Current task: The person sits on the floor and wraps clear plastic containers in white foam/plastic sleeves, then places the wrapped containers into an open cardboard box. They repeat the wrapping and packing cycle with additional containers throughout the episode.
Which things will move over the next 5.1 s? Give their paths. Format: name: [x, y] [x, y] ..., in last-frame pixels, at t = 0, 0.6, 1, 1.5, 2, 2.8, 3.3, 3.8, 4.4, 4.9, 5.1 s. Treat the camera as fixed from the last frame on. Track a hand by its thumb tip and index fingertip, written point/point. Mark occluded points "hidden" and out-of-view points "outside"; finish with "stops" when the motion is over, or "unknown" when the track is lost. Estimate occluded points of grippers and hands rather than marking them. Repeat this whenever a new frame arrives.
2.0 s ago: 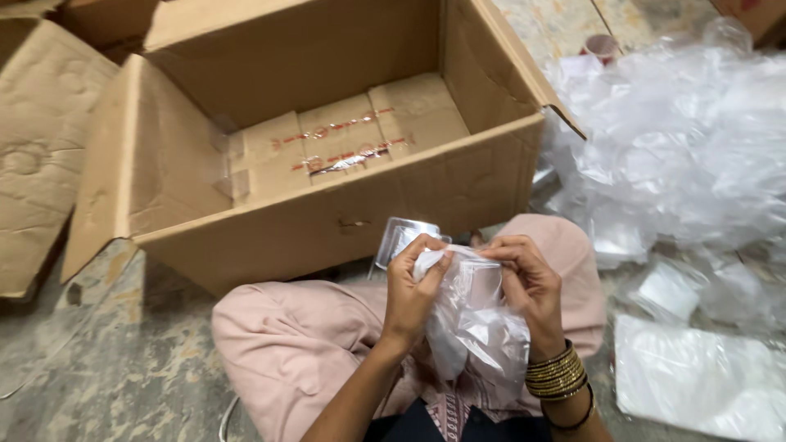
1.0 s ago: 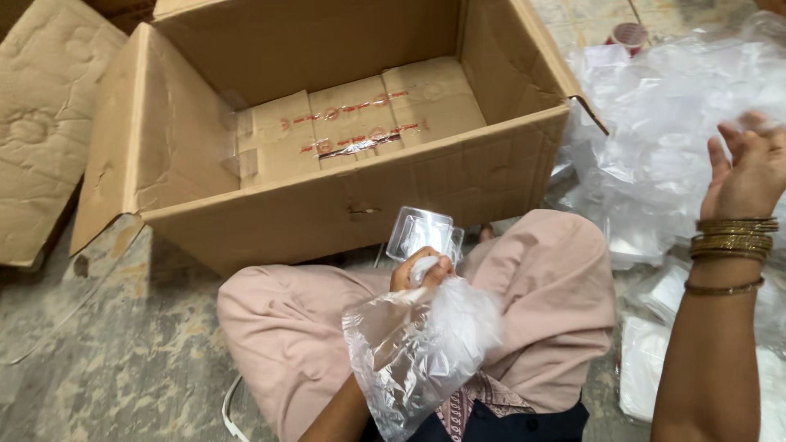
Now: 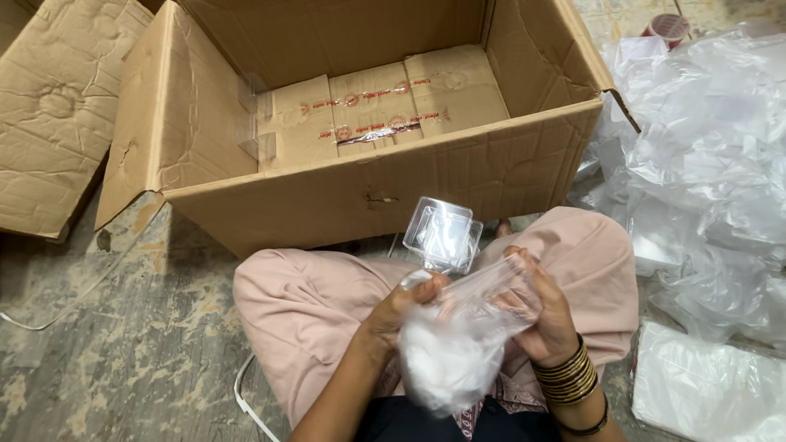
bunch of thin white plastic bags: [445, 356] [369, 274] [429, 275] [427, 317] [444, 312] [445, 316] [444, 312] [440, 313] [433, 334] [377, 264] [383, 279]
clear plastic bag: [479, 313] [432, 275] [429, 291] [429, 330] [645, 185] hidden hidden hidden hidden hidden hidden
clear plastic container: [440, 228] [450, 233] [445, 263] [452, 308] [647, 178] hidden hidden hidden hidden hidden hidden
clear plastic bag: hidden hidden hidden hidden hidden [453, 304] [413, 343] [408, 346] [469, 303] [449, 269] [446, 264]
left hand: [440, 291]/[443, 296] [445, 243]/[435, 209] [443, 239]/[436, 235] [444, 275]/[446, 275] [440, 252]/[450, 264] [442, 269]/[438, 269] [458, 272]/[451, 265] [443, 275]/[439, 269] [438, 271]/[444, 269] [451, 248]/[453, 204] [451, 243]/[438, 212]
right hand: [522, 261]/[509, 260] [468, 279]/[476, 261] [476, 270]/[473, 245] [482, 295]/[471, 284] [721, 180]/[713, 186] [476, 262]/[468, 268] [478, 269]/[474, 263] [480, 264]/[479, 263] [516, 253]/[501, 253] [478, 282]/[490, 245] [485, 270]/[492, 241]

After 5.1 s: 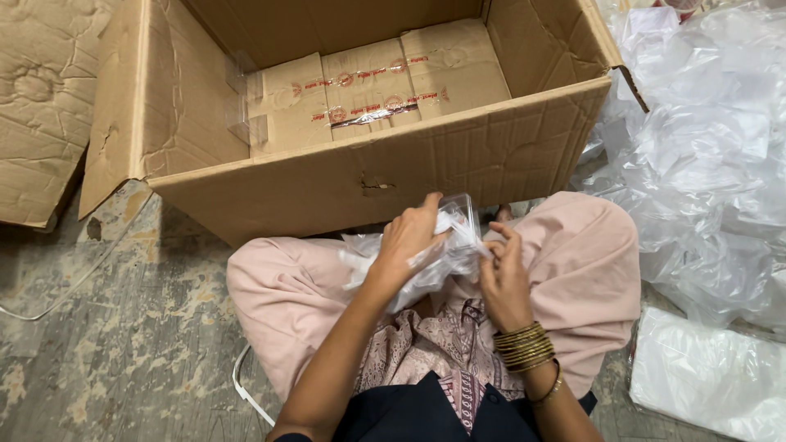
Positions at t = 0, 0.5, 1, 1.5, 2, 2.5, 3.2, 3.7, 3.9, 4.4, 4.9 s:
bunch of thin white plastic bags: [381, 268] [441, 287] [445, 303] [444, 288] [447, 291] [433, 289] [427, 299] stops
clear plastic bag: [445, 252] [449, 274] [524, 268] hidden hidden hidden hidden hidden hidden hidden hidden
clear plastic container: [454, 223] [448, 262] [517, 257] hidden hidden hidden hidden hidden hidden hidden hidden
left hand: [450, 231]/[437, 198] [439, 239]/[439, 242] [460, 251]/[470, 249] [439, 240]/[452, 237] [434, 245]/[443, 240] [425, 242]/[429, 238] [434, 250]/[425, 245] [422, 244]/[419, 252] stops
right hand: [485, 257]/[492, 227] [476, 250]/[465, 237] [580, 247]/[581, 236] [683, 162]/[705, 142] [466, 233]/[464, 236] [456, 245]/[452, 239] [443, 260]/[446, 246] [438, 264]/[442, 250] [444, 252]/[446, 252] stops

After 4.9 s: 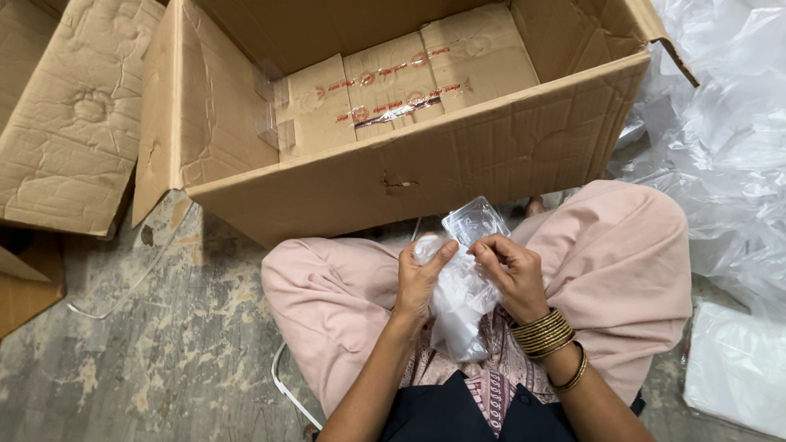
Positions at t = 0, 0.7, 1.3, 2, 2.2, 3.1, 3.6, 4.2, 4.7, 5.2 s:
bunch of thin white plastic bags: [458, 297] [451, 309] [454, 306] [442, 264] [441, 268] [449, 272] [455, 277] [451, 282] [449, 282] [443, 283]
clear plastic bag: [464, 301] [463, 289] [475, 281] [454, 247] [451, 257] [726, 88] hidden hidden hidden hidden
clear plastic container: [475, 222] [475, 222] [475, 222] [458, 228] [450, 244] [731, 79] hidden hidden hidden hidden
left hand: [452, 246]/[448, 249] [445, 258]/[447, 260] [458, 268]/[466, 260] [439, 224]/[438, 208] [430, 226]/[433, 224] [425, 221]/[443, 234] [442, 237]/[446, 236] [443, 239]/[443, 236] [444, 241]/[445, 238] [440, 246]/[440, 244]
right hand: [474, 251]/[471, 251] [497, 238]/[490, 245] [510, 260]/[505, 245] [484, 239]/[477, 210] [477, 245]/[463, 220] outside [474, 243]/[481, 218] [469, 237]/[464, 234] [458, 245]/[458, 243] [469, 238]/[465, 244]

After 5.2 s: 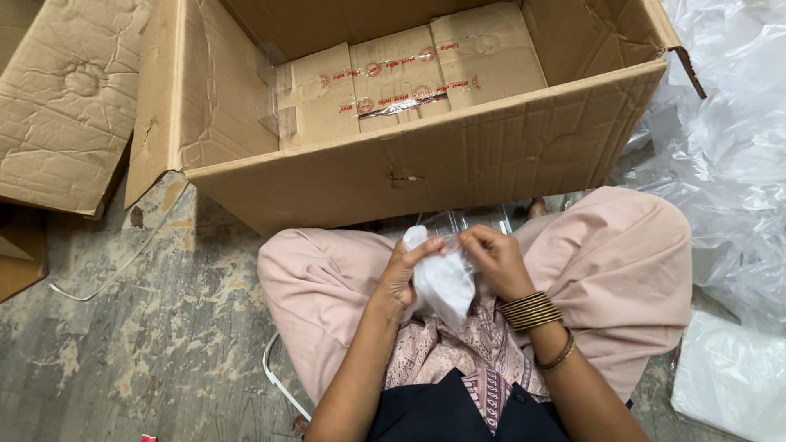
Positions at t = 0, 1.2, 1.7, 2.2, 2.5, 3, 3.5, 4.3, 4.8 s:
bunch of thin white plastic bags: [442, 280] [419, 278] [423, 309] [444, 269] [451, 272] [453, 272] [438, 264] stops
clear plastic bag: [451, 264] [423, 262] [429, 270] outside hidden hidden hidden hidden hidden
clear plastic container: [470, 221] [429, 245] [427, 263] outside hidden hidden hidden hidden hidden
clear plastic container: hidden hidden [484, 222] [484, 222] [484, 222] [471, 220] [461, 219] [441, 221] [441, 221]
left hand: [441, 243]/[441, 241] [415, 230]/[431, 220] [430, 240]/[440, 236] [420, 219]/[433, 230] [442, 230]/[446, 233] [442, 234]/[445, 227] [424, 226]/[423, 227] [434, 230]/[433, 230] [429, 230]/[430, 227]
right hand: [469, 236]/[465, 242] [461, 237]/[450, 227] [481, 247]/[476, 249] outside [656, 175]/[664, 169] [466, 228]/[465, 235] [476, 220]/[488, 203] [446, 230]/[447, 230] [451, 224]/[450, 226]

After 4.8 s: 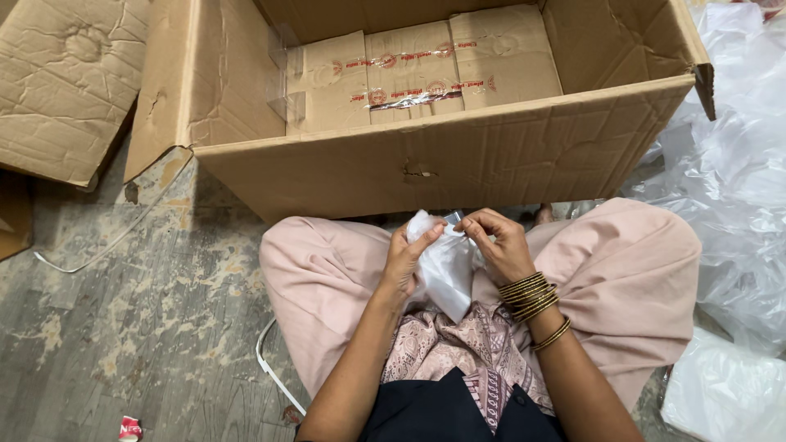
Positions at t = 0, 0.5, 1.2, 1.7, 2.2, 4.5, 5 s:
bunch of thin white plastic bags: [445, 268] [442, 271] [438, 274] [425, 275] [425, 275] [459, 257] [484, 270]
clear plastic bag: [452, 255] [449, 256] [446, 241] [434, 246] [428, 251] hidden hidden
clear plastic container: [453, 221] [453, 221] [449, 224] [438, 236] [430, 238] hidden hidden
left hand: [438, 230]/[439, 227] [438, 230]/[440, 230] [430, 232]/[429, 206] [431, 223]/[434, 219] [425, 213]/[431, 214] [485, 234]/[493, 215] [508, 240]/[510, 221]
right hand: [462, 226]/[460, 228] [454, 239]/[455, 248] [474, 243]/[468, 209] [465, 228]/[455, 214] [458, 232]/[453, 215] [370, 77]/[359, 50] unknown

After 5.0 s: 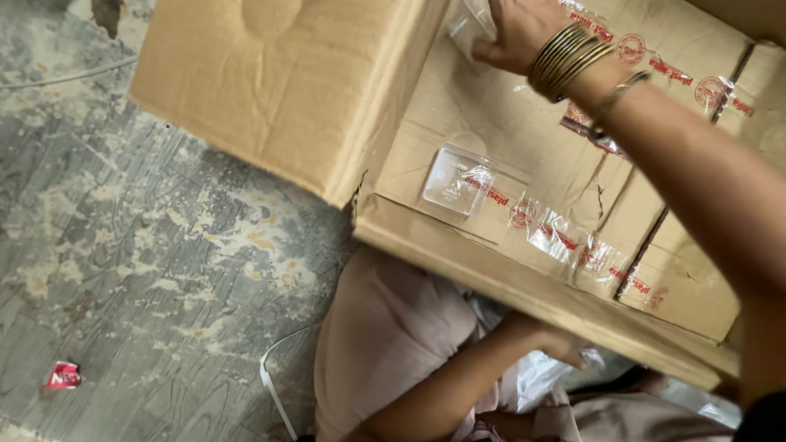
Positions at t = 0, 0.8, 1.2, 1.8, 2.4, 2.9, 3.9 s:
bunch of thin white plastic bags: [540, 374] [540, 392] [522, 400] [507, 411] [507, 349] [516, 364] [453, 316]
clear square plastic container: hidden hidden [448, 87] [449, 84] outside [606, 387] [518, 314]
clear square plastic container: [467, 39] [467, 39] [446, 100] [450, 99] outside [591, 389] [512, 316]
left hand: [592, 375]/[598, 341] [591, 364]/[592, 319] [562, 358]/[560, 316] [516, 368]/[514, 331] [554, 348]/[553, 327] [575, 353]/[564, 346] [516, 297]/[474, 283]

